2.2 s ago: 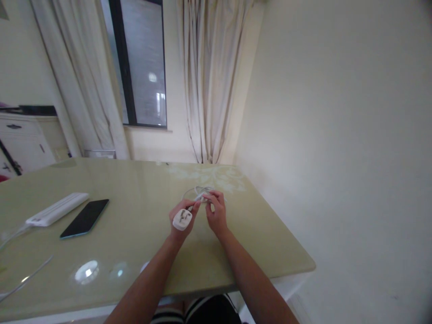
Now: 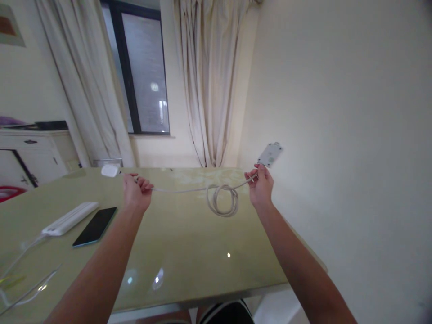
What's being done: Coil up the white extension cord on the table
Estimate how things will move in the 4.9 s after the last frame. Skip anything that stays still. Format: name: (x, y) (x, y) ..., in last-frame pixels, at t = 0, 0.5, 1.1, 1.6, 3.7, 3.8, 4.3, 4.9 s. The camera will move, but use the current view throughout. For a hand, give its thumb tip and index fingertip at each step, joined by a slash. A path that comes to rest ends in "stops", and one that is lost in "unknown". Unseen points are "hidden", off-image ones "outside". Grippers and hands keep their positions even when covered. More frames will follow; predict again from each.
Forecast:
white extension cord with socket block and plug: (221, 196) (211, 218) (215, 223) (215, 223) (190, 212) (184, 211) (193, 213) (193, 214)
left hand: (135, 168)/(138, 174) (194, 194)/(198, 199) (205, 217)/(200, 216) (207, 227)/(203, 220) (181, 202)/(185, 202) (176, 204)/(179, 202) (190, 209)/(194, 204) (201, 222)/(196, 206)
right hand: (261, 163)/(255, 166) (225, 188)/(219, 191) (228, 188)/(222, 190) (233, 189)/(227, 187) (205, 209)/(204, 197) (209, 200)/(203, 200) (198, 210)/(201, 204) (194, 215)/(196, 215)

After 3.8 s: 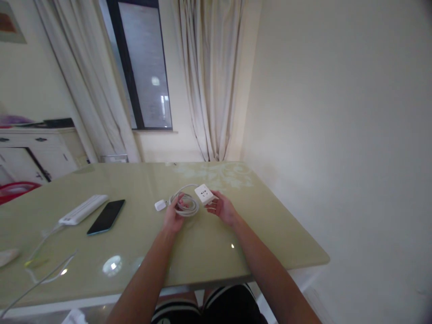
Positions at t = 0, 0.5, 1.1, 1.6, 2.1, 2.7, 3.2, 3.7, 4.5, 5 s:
white extension cord with socket block and plug: (188, 202) (197, 203) (197, 205) (197, 206) (202, 205) (205, 209) (190, 207) (175, 202) (156, 195) (153, 196)
left hand: (181, 196)/(183, 194) (194, 200)/(198, 196) (205, 213)/(199, 198) (212, 223)/(206, 198) (212, 220)/(207, 196) (206, 217)/(209, 198) (199, 208)/(197, 198) unknown
right hand: (213, 192)/(206, 192) (202, 202)/(205, 195) (199, 207)/(200, 206) (204, 198)/(203, 201) (209, 195)/(206, 200) (211, 194)/(209, 200) (203, 199)/(201, 207) (201, 204)/(198, 207) (199, 208)/(198, 211) (211, 204)/(207, 200)

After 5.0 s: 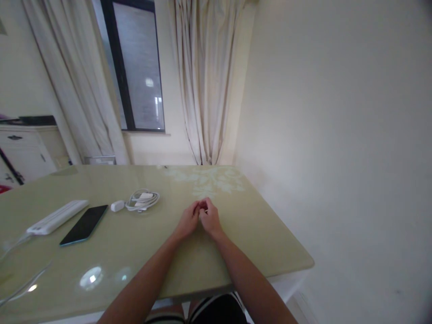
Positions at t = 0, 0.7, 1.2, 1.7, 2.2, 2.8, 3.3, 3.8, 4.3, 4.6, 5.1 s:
white extension cord with socket block and plug: (140, 201) (142, 200) (186, 203) (205, 198) (192, 202) (190, 200) (196, 201) (194, 204) (190, 211) (190, 214) (186, 210)
left hand: (199, 206)/(205, 201) (152, 206)/(155, 199) (179, 202)/(182, 198) (195, 207)/(189, 195) (191, 202)/(185, 199) (186, 200)/(181, 197) (197, 211)/(188, 195) (183, 199)/(179, 196) (174, 198)/(174, 201) (179, 201)/(180, 201) (170, 198)/(172, 197)
right hand: (202, 209)/(198, 205) (200, 210)/(197, 203) (208, 195)/(202, 203) (212, 196)/(214, 193) (197, 205)/(207, 187) (199, 202)/(205, 198) (202, 199)/(205, 203) (218, 192)/(217, 201) (215, 192)/(211, 198) (209, 197)/(204, 201) (204, 204)/(203, 194)

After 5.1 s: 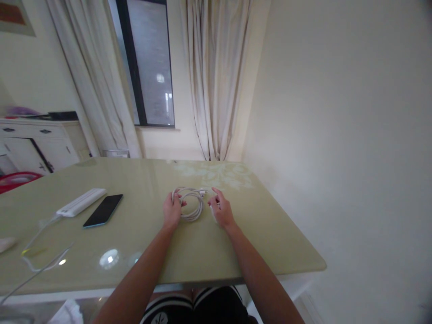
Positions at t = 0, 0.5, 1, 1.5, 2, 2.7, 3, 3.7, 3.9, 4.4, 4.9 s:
white extension cord with socket block and plug: (194, 203) (194, 204) (194, 208) (189, 203) (195, 208) (196, 212) stops
left hand: (179, 191)/(180, 191) (181, 191)/(184, 187) (190, 197)/(195, 190) (177, 193)/(179, 190) (191, 196)/(192, 194) (193, 195)/(194, 195) (193, 196)/(192, 199) (192, 198)/(188, 195) (192, 198)/(187, 197) (191, 198)/(193, 197) (190, 198)/(192, 193)
right hand: (211, 198)/(210, 189) (209, 199)/(210, 188) (209, 205)/(203, 196) (215, 204)/(215, 199) (211, 200)/(211, 191) (210, 200)/(210, 189) (209, 200)/(209, 193) stops

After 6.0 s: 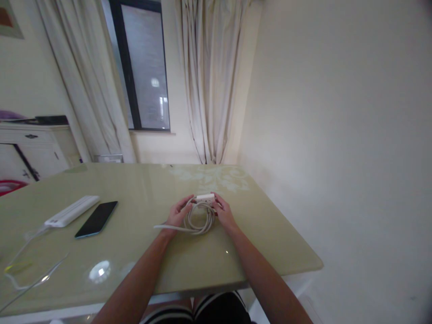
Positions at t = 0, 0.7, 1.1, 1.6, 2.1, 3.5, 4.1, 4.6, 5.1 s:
white extension cord with socket block and plug: (198, 214) (199, 215) (203, 218) (199, 218) (207, 207) (197, 203) (189, 202) (195, 205) (193, 205)
left hand: (192, 204)/(193, 196) (192, 203)/(195, 197) (202, 213)/(201, 205) (199, 209)/(197, 204) (192, 210)/(195, 199) (207, 218)/(203, 211) (193, 203)/(194, 202) (201, 210)/(201, 204) (198, 209)/(200, 203)
right hand: (211, 201)/(210, 193) (211, 200)/(211, 196) (211, 199)/(210, 196) (213, 198)/(205, 203) (226, 192)/(223, 195) (208, 204)/(212, 203) (204, 207)/(210, 199) (200, 214)/(203, 205) (201, 211)/(204, 201)

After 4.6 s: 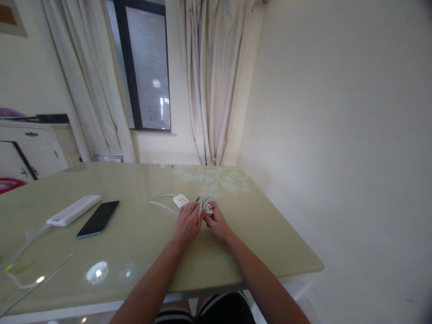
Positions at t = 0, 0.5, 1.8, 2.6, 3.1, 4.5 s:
white extension cord with socket block and plug: (197, 206) (195, 206) (199, 209) (197, 207) (202, 204) (212, 203)
left hand: (202, 211)/(203, 205) (200, 210)/(201, 204) (205, 215)/(208, 204) (206, 213)/(208, 206) (187, 202)/(187, 197) (187, 202)/(182, 196)
right hand: (201, 214)/(205, 206) (203, 212)/(206, 202) (203, 212)/(201, 204) (209, 205)/(203, 202) (215, 200)/(215, 202) (240, 192)/(237, 195)

